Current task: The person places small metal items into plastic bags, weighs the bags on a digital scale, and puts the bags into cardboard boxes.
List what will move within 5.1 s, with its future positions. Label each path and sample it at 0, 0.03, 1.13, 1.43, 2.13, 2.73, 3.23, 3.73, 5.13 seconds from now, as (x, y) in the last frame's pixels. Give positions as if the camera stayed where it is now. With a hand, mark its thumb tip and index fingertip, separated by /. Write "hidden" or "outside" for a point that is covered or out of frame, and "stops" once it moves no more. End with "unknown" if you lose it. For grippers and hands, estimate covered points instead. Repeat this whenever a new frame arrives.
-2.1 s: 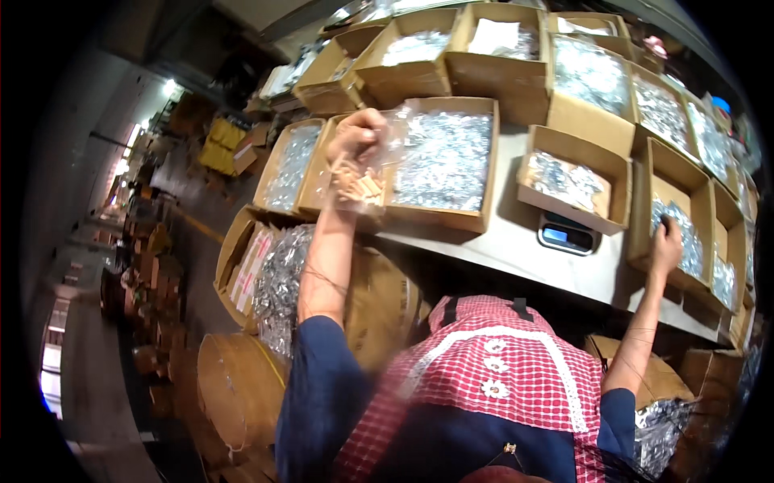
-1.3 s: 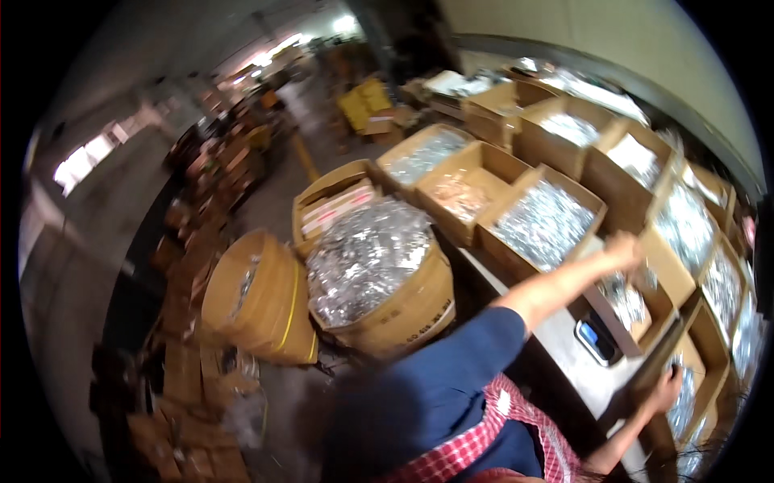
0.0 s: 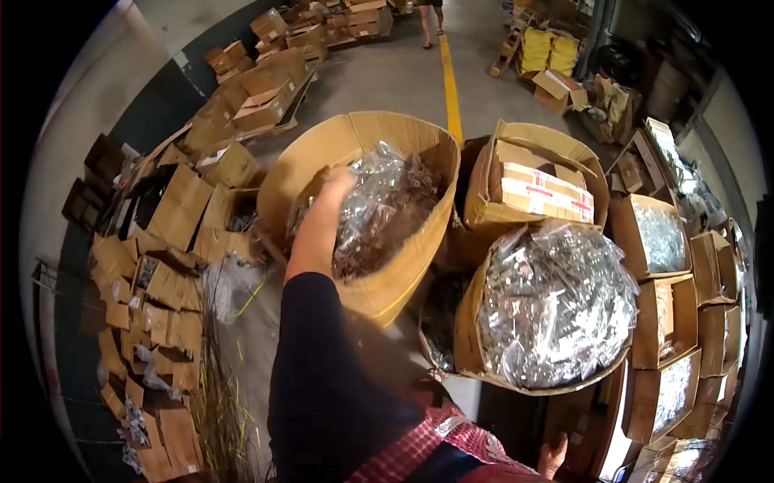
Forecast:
large zip bag of metal hinges: hidden hidden (389, 180) (363, 164) (678, 384) (697, 416) (709, 432) (656, 472) (647, 467)
left hand: (371, 179)/(364, 175) (371, 180)/(363, 175) (384, 169)/(378, 161) (360, 136)/(363, 140) (700, 342)/(697, 337) (747, 344)/(730, 353) unknown
right hand: (552, 454)/(566, 441) (544, 458)/(560, 444) (525, 457)/(536, 454) (522, 448)/(528, 447) (547, 467)/(545, 468) outside outside outside unknown

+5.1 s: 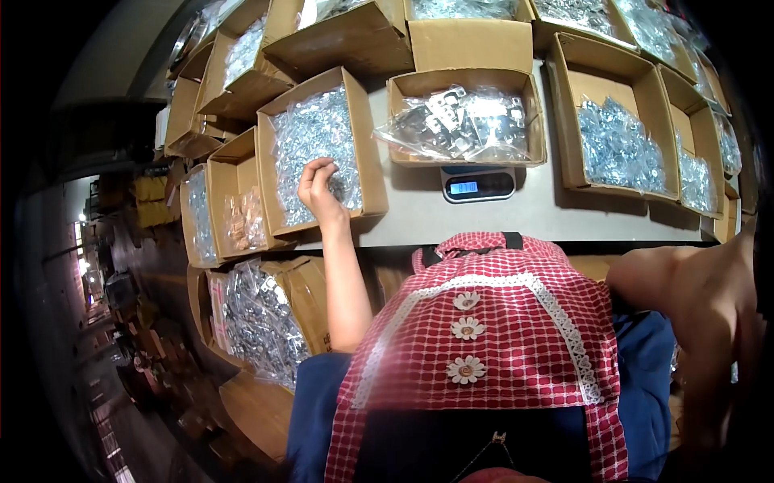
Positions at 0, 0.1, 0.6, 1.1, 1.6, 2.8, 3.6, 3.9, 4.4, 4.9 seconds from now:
shallow cardboard tray with white sides: (466, 117) (466, 117) (466, 117) (466, 117) (466, 117) (466, 117) (461, 121) (465, 123) (702, 100) hidden
large zip bag of metal hinges: (457, 124) (457, 124) (457, 124) (457, 124) (468, 125) (475, 126) (454, 129) (452, 131) (687, 86) hidden
left hand: (328, 169)/(328, 162) (326, 170)/(326, 163) (326, 169)/(326, 162) (332, 167)/(331, 161) (411, 136)/(429, 114) (428, 117)/(435, 99) (388, 157)/(377, 155) (376, 165)/(379, 150) (384, 68)/(364, 54) (324, 181)/(303, 183)

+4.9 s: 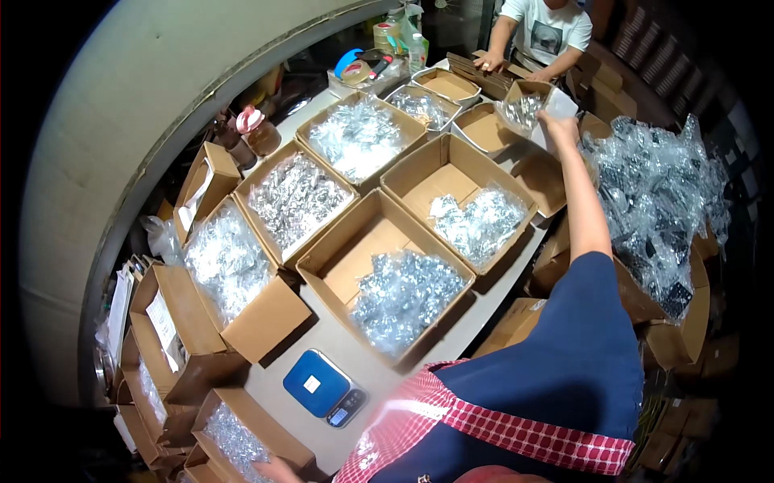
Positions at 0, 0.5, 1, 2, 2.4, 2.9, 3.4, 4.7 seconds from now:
shallow cardboard tray with white sides: (536, 114) (526, 109) (495, 98) (456, 95) (302, 359) (305, 381) stops
large zip bag of metal hinges: (522, 112) (499, 122) (489, 129) stops
left hand: (266, 450)/(255, 456) (265, 452)/(256, 458) (266, 457)/(257, 459) (266, 450)/(254, 453) (263, 450)/(247, 451) outside (155, 420)/(153, 419) (127, 342)/(129, 341)
right hand: (538, 115)/(564, 119) (517, 109)/(545, 97) (511, 104)/(515, 73) (527, 88)/(524, 76) (338, 311)/(341, 274) (347, 315)/(341, 293) (423, 286)/(420, 279) (412, 299)/(410, 288)

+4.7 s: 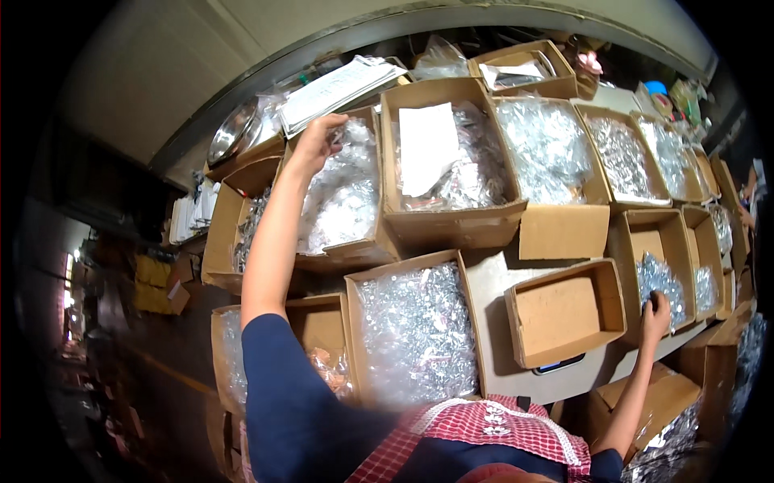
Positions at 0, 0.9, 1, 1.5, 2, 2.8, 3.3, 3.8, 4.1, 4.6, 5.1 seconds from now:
small bag with a round metal fitting: (335, 136) (328, 148) hidden hidden hidden (542, 292) stops
small bag of white plastic parts: hidden (316, 147) (329, 145) (384, 152) (466, 169) (542, 330) stops
small bag of silver metal pieces: hidden hidden hidden hidden (524, 160) (587, 306) stops
small clear bags of metal fittings: hidden hidden hidden hidden hidden hidden (564, 152) (575, 134) (578, 204) (556, 334) (556, 334)
left hand: (344, 118)/(344, 121) (324, 124)/(328, 127) (345, 126)/(350, 119) (462, 167)/(455, 159) (518, 143)/(515, 150) (565, 183)/(554, 174) (589, 152)/(586, 148) (589, 152)/(585, 152) (621, 198)/(620, 201) (547, 252)/(537, 242) (384, 315)/(369, 299)
right hand: (652, 303)/(654, 294) (654, 302)/(657, 293) (655, 302)/(659, 292) (651, 304)/(652, 297) (646, 299)/(645, 294) (637, 307)/(636, 302) (634, 314)/(636, 301) (636, 316)/(639, 301) (659, 285)/(655, 278) (656, 173)/(656, 172) (654, 174)/(654, 171)

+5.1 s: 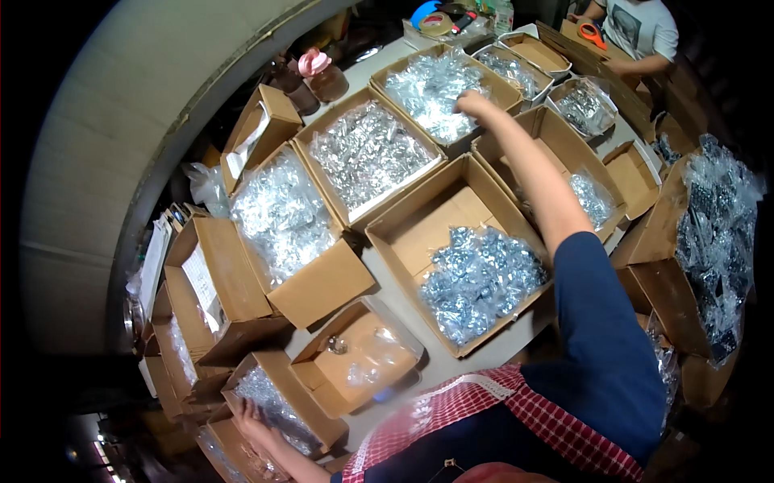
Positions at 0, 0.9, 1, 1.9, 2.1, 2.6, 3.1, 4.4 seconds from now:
small clear bags of silver screws: (460, 111) (543, 181) (541, 178) (484, 260) (406, 307) (368, 357) (368, 357) hidden
small bag of bluish metal parts: hidden hidden hidden (439, 256) (374, 321) (374, 329) stops
bunch of small bags with wooden dowels and screws: hidden hidden hidden hidden hidden (281, 368) (240, 418) (241, 479)
left hand: (246, 403)/(238, 394) (292, 399)/(286, 394) (292, 399)/(286, 394) (297, 396)/(294, 392) (296, 390)/(295, 387) (282, 377)/(274, 372) (226, 413)/(227, 410) (218, 471)/(224, 471)
right hand: (456, 113)/(459, 108) (538, 173)/(543, 171) (537, 175)/(541, 175) (435, 254)/(448, 254) (353, 315)/(366, 315) (467, 266)/(463, 255) (489, 263)/(487, 251) (504, 237)/(511, 218)

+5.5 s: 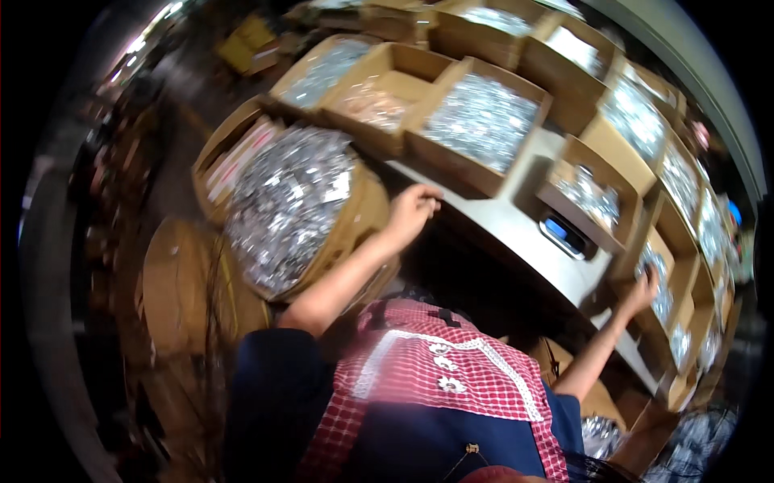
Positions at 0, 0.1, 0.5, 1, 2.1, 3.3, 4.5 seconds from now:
large zip bag of metal hinges: hidden hidden hidden (206, 301) (201, 317) (209, 260) (619, 193)
left hand: (433, 204)/(439, 195) (385, 238)/(392, 227) (223, 284)/(225, 277) (196, 284)/(191, 285) (187, 294)/(187, 302) (136, 249)/(148, 250) (604, 150)/(606, 156)
right hand: (644, 273)/(649, 262) (640, 288)/(646, 277) (444, 256)/(438, 248) (366, 223)/(393, 205) (379, 225)/(399, 215) (445, 293)/(454, 277) (655, 209)/(648, 200)

